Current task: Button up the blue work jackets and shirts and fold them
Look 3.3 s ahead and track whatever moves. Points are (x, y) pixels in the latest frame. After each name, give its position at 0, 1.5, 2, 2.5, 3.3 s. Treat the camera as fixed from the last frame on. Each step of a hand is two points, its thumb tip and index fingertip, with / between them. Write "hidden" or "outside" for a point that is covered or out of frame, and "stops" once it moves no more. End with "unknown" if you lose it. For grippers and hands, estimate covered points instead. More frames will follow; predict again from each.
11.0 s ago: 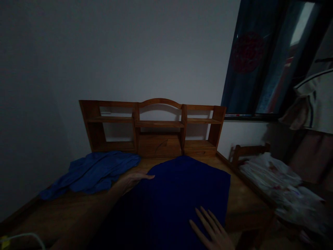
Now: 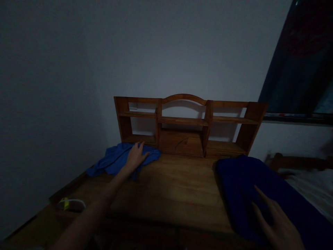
blue work shirt with neon stripe: (122, 159) (124, 161) (152, 153) (176, 171) (187, 182)
left hand: (150, 151)/(145, 142) (135, 118)/(134, 121) (122, 110)/(129, 116) unknown
right hand: (256, 211)/(258, 191) (137, 188)/(147, 163) (188, 142)/(184, 141) (179, 135)/(175, 131) (223, 173)/(220, 171)

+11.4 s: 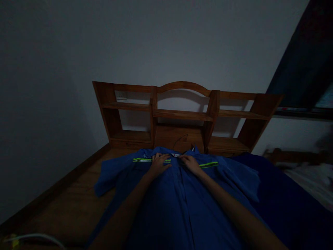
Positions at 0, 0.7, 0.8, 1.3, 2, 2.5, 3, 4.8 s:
left hand: (171, 165)/(171, 156) (176, 164)/(180, 160) (177, 164)/(180, 160) (169, 161)/(171, 159) (177, 160)/(177, 159) (177, 162)/(178, 160) (178, 160)/(179, 160) unknown
right hand: (185, 157)/(181, 156) (182, 167)/(182, 155) (184, 167)/(182, 155) (183, 165)/(183, 164) (184, 160)/(180, 157) (182, 162)/(180, 162) (181, 163)/(182, 163) (182, 164)/(181, 165)

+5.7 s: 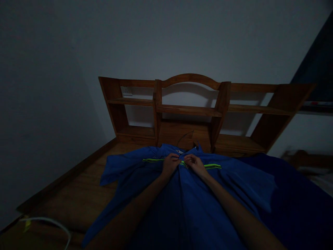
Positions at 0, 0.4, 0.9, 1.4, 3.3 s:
blue work shirt with neon stripe: (181, 201) (181, 202) (181, 202) (181, 203) (187, 182)
left hand: (181, 161)/(180, 158) (181, 162)/(180, 158) (181, 162)/(180, 158) (182, 161)/(180, 158) (154, 136)/(151, 133)
right hand: (185, 160)/(185, 159) (185, 160)/(184, 159) (185, 160)/(184, 159) (186, 160)/(184, 159) (221, 139)/(217, 131)

